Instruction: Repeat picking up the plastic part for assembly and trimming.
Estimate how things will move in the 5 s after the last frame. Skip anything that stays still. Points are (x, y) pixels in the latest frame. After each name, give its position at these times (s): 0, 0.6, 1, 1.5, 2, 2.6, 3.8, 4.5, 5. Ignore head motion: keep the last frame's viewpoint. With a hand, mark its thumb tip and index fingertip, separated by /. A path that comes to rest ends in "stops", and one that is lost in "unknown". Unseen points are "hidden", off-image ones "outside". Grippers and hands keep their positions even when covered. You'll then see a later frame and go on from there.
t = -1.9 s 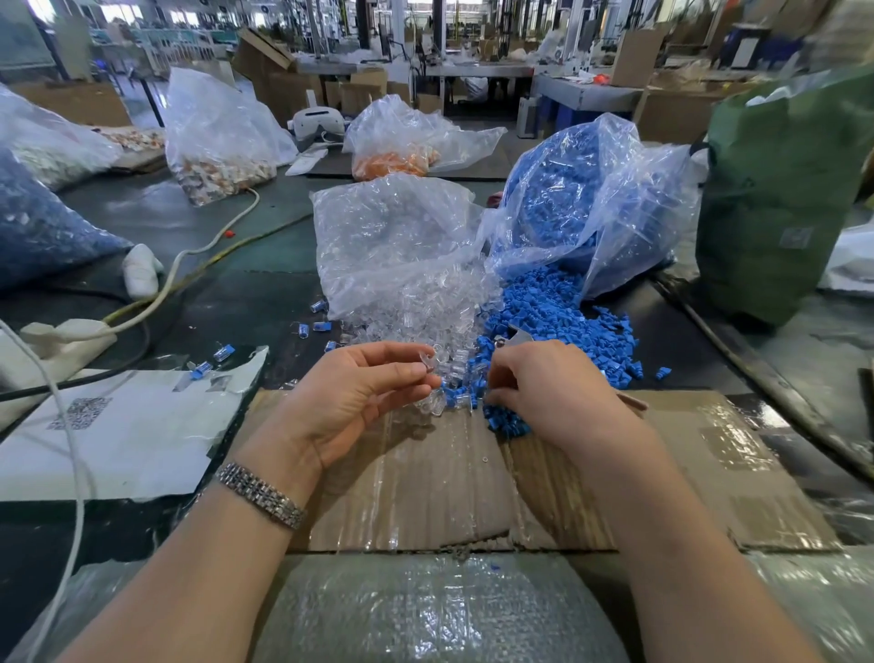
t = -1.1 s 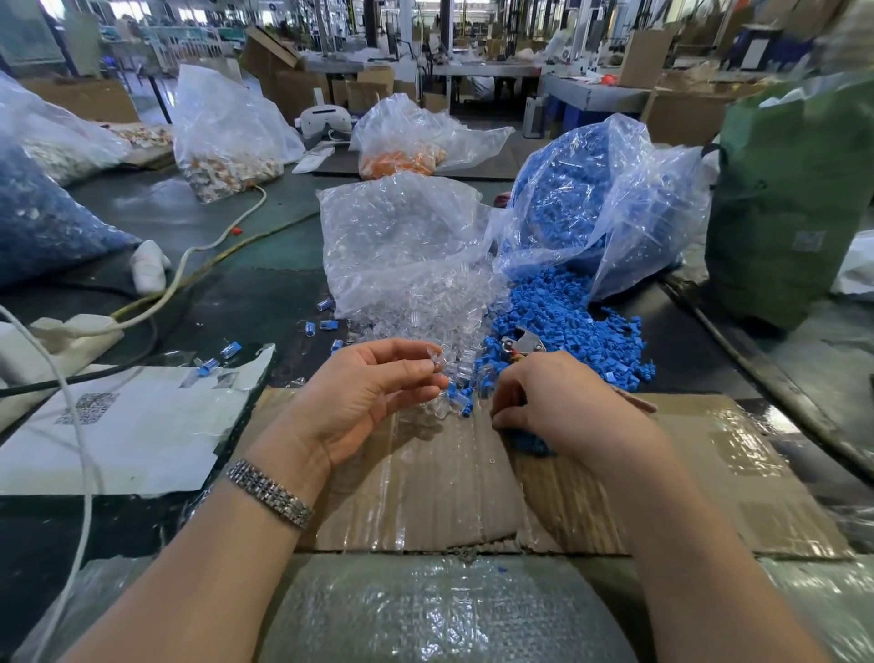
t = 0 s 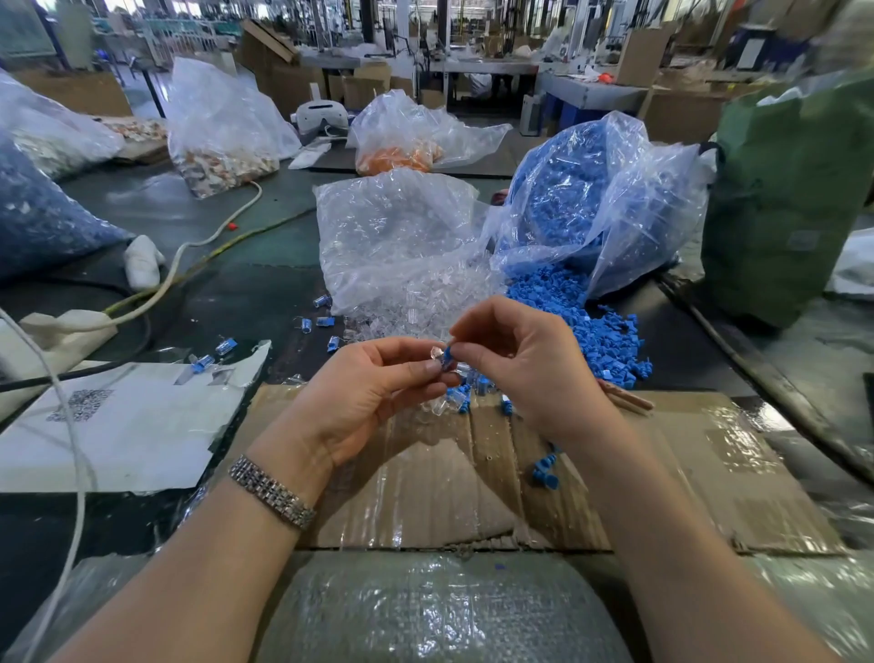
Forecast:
cutting pliers with yellow taped handle: (621, 396) (541, 379) (558, 336) (483, 382) (476, 379) (537, 361) (528, 349) stops
small clear plastic housing: (438, 355) (435, 351) (420, 334) (421, 327) (419, 329) hidden hidden hidden hidden
small blue plastic insert: (448, 354) (445, 347) (428, 330) (425, 320) (426, 325) hidden hidden hidden hidden
small clear plastic housing: hidden hidden hidden hidden hidden hidden (423, 362) (433, 345) (434, 352)
left hand: (437, 373)/(450, 357) (433, 364)/(439, 349) (419, 347)/(423, 331) (419, 340)/(421, 317) (424, 340)/(426, 322) (399, 388)/(401, 374) (421, 374)/(427, 348) (430, 358)/(445, 347) (433, 368)/(446, 349)
right hand: (453, 351)/(454, 337) (519, 391)/(560, 368) (540, 346)/(538, 359) (457, 391)/(450, 409) (443, 371)/(449, 414) (516, 370)/(552, 360) (512, 390)/(506, 395) (463, 346)/(459, 346) (496, 336)/(514, 325)

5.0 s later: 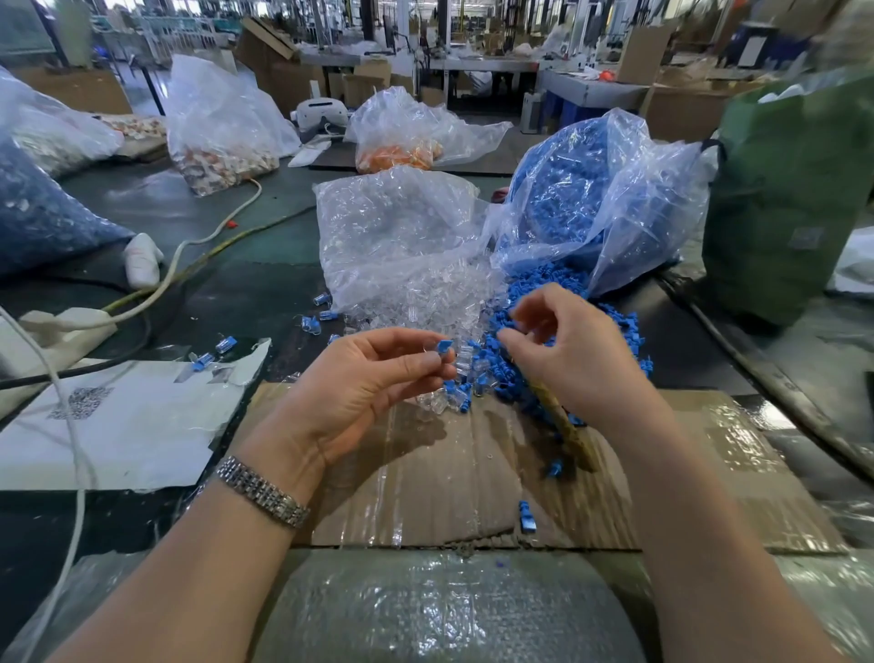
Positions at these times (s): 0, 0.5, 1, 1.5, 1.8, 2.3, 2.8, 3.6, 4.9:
cutting pliers with yellow taped handle: (550, 403) (541, 346) (489, 376) (484, 373) (474, 368) (534, 351) (520, 357) (621, 407) (533, 378)
small clear plastic housing: (434, 350) (420, 334) (422, 329) (431, 333) (417, 321) hidden hidden hidden hidden
small blue plastic insert: (444, 347) (428, 330) (426, 322) (435, 326) (425, 317) hidden hidden hidden hidden
left hand: (433, 366)/(446, 347) (420, 348)/(424, 331) (422, 343)/(424, 321) (432, 342)/(436, 322) (422, 333)/(422, 315) (390, 375)/(404, 364) (402, 371)/(402, 370) (427, 370)/(433, 352) (431, 364)/(441, 346)
right hand: (496, 334)/(514, 323) (533, 362)/(553, 383) (477, 396)/(467, 409) (454, 373)/(466, 413) (451, 362)/(453, 403) (517, 357)/(553, 365) (498, 369)/(542, 351) (480, 388)/(493, 387) (517, 385)/(562, 371)

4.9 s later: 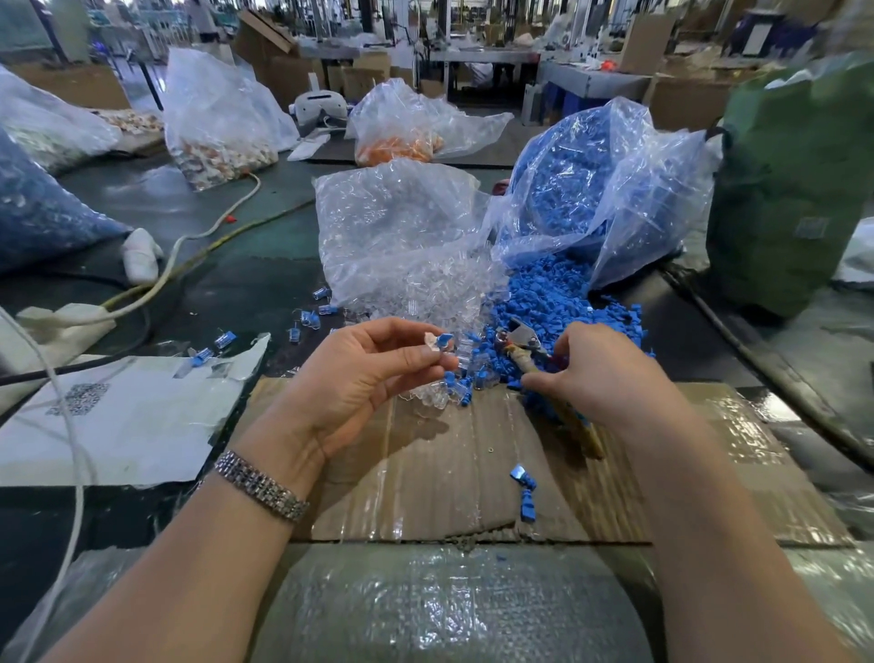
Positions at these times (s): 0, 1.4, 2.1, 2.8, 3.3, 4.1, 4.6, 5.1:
cutting pliers with yellow taped handle: (535, 372) (499, 372) (502, 358) (529, 357) (625, 402) stops
small clear plastic housing: (433, 342) (436, 324) (400, 315) hidden hidden hidden hidden hidden
small blue plastic insert: (444, 340) (440, 318) (403, 309) hidden hidden hidden hidden hidden
small clear plastic housing: hidden hidden hidden hidden (416, 370) (437, 359) (438, 346) (434, 344)
small blue plastic insert: hidden hidden hidden hidden hidden (471, 370) (450, 337) (446, 344)
left hand: (432, 358)/(441, 340) (439, 332)/(438, 309) (403, 325)/(400, 307) (419, 386)/(427, 375) (411, 376)/(411, 364) (427, 373)/(432, 352) (429, 350)/(446, 342) (434, 362)/(449, 343)
right hand: (519, 378)/(565, 365) (467, 370)/(488, 405) (471, 349)/(489, 389) (506, 371)/(548, 356) (468, 391)/(484, 385) (481, 374)/(465, 363) (460, 337)/(459, 337) (466, 328)/(473, 317)

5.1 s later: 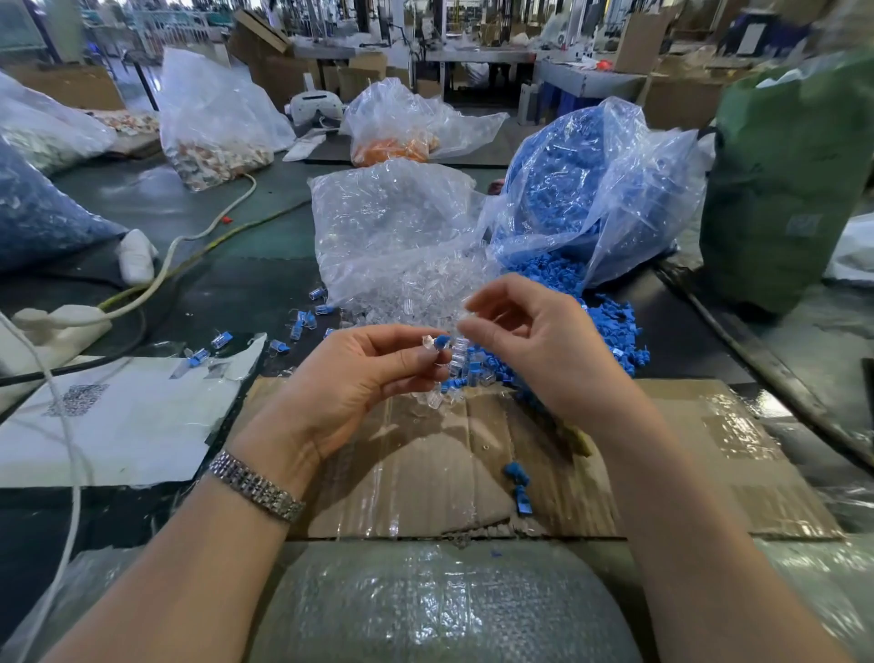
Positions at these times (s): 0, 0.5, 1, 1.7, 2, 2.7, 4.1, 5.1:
cutting pliers with yellow taped handle: (574, 435) (529, 357) (507, 352) (487, 365) (497, 362) (557, 394) (590, 442) (560, 398)
small clear plastic housing: (429, 342) (421, 332) (415, 314) (428, 328) (408, 323) hidden hidden hidden
small blue plastic insert: (441, 342) (430, 330) (420, 309) (432, 321) hidden hidden hidden hidden
small clear plastic housing: hidden hidden hidden hidden hidden (434, 398) (442, 354) (432, 340)
left hand: (429, 360)/(444, 341) (419, 347)/(430, 330) (411, 328)/(418, 306) (431, 336)/(435, 313) (407, 327)/(407, 309) (437, 404)/(430, 394) (432, 355)/(455, 345) (429, 355)/(442, 340)
right hand: (460, 326)/(468, 315) (519, 373)/(556, 379) (483, 364)/(490, 385) (454, 366)/(476, 405) (466, 359)/(495, 396) (510, 391)/(543, 369) (459, 342)/(462, 344) (507, 357)/(535, 338)

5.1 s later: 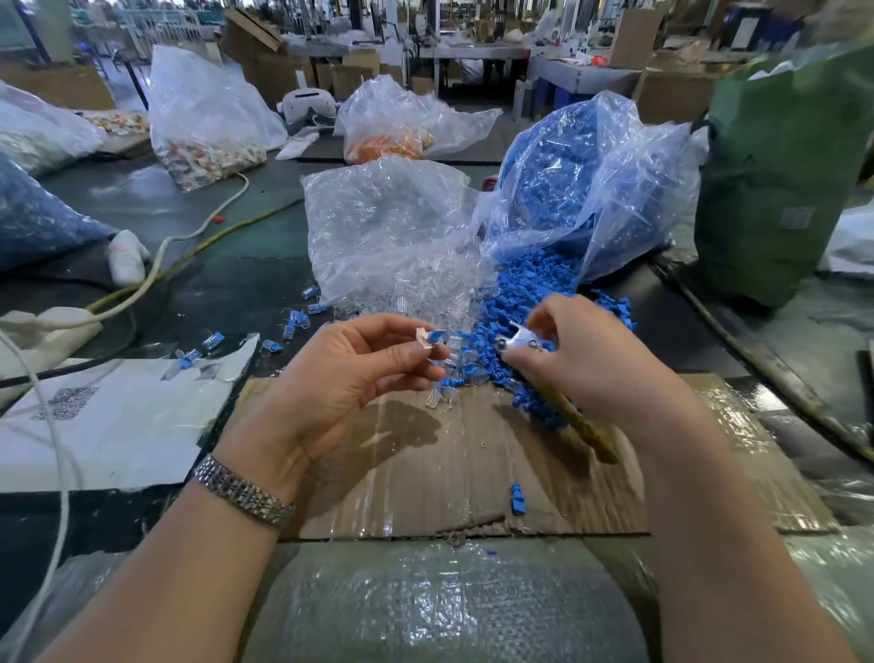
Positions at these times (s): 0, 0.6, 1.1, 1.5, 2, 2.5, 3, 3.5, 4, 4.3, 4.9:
cutting pliers with yellow taped handle: (553, 394) (521, 342) (489, 366) (484, 361) (537, 364) (530, 356) (530, 356) (530, 356) (530, 356) (530, 356) (541, 349)
small clear plastic housing: (423, 338) (410, 317) (428, 329) (417, 321) hidden hidden hidden hidden hidden hidden hidden
small blue plastic insert: (436, 336) (417, 311) (432, 321) (423, 317) hidden hidden hidden hidden hidden hidden hidden
small clear plastic housing: hidden hidden hidden hidden hidden hidden (437, 375) (445, 353) (441, 349) (439, 351) (425, 334)
small blue plastic insert: hidden hidden (516, 497) (516, 497) (516, 497) (498, 442) (481, 389) (464, 337) (451, 352) (449, 349) (432, 328)
left hand: (420, 353)/(434, 337) (407, 331)/(414, 312) (429, 338)/(437, 314) (419, 332)/(423, 314) (429, 384)/(416, 379) (446, 398)/(425, 393) (440, 386)/(432, 374) (438, 367)/(453, 353) (444, 368)/(454, 350) (440, 365)/(453, 348) (419, 342)/(427, 328)
right hand: (500, 354)/(528, 334) (496, 357)/(519, 384) (459, 369)/(481, 401) (455, 359)/(483, 397) (515, 385)/(558, 355) (495, 517)/(515, 485) (502, 452)/(508, 441) (474, 340)/(475, 336) (459, 354)/(457, 350) (451, 352)/(453, 343) (536, 363)/(566, 379)

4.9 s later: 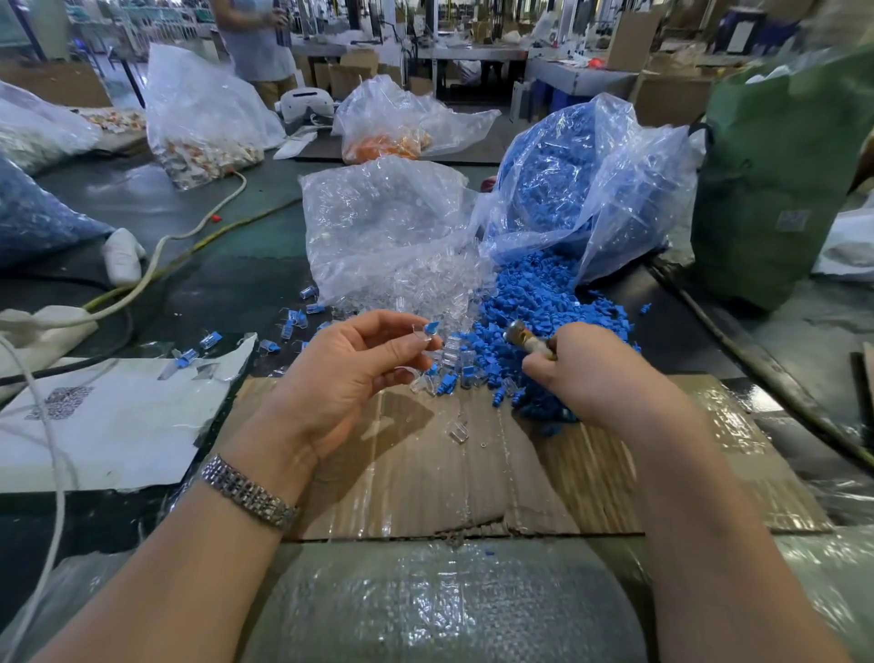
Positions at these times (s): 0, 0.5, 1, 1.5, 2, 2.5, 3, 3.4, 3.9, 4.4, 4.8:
cutting pliers with yellow taped handle: (539, 350) (495, 365) (485, 366) (539, 326) (511, 359) (564, 437) (564, 437) (564, 437) (564, 437) (520, 380) (539, 325)
small clear plastic housing: hidden hidden hidden hidden hidden (412, 365) (434, 352) (433, 350) (435, 352) (427, 339) (410, 317)
small blue plastic insert: hidden hidden hidden hidden hidden hidden (483, 353) (447, 349) (444, 350) (436, 339) (423, 318)
left hand: (418, 342)/(427, 328) (426, 332)/(434, 310) (428, 334)/(436, 312) (339, 352)/(348, 344) (431, 380)/(423, 377) (414, 360)/(414, 360) (427, 359)/(435, 346) (435, 365)/(442, 349) (435, 366)/(444, 350) (423, 351)/(431, 335) (411, 331)/(422, 314)
right hand: (534, 364)/(565, 379) (474, 378)/(486, 406) (449, 359)/(482, 401) (506, 328)/(543, 358) (486, 377)/(531, 352) (505, 377)/(483, 381) (481, 357)/(482, 352) (456, 349)/(450, 344) (449, 353)/(448, 338) (502, 383)/(543, 378) (514, 335)/(531, 357)

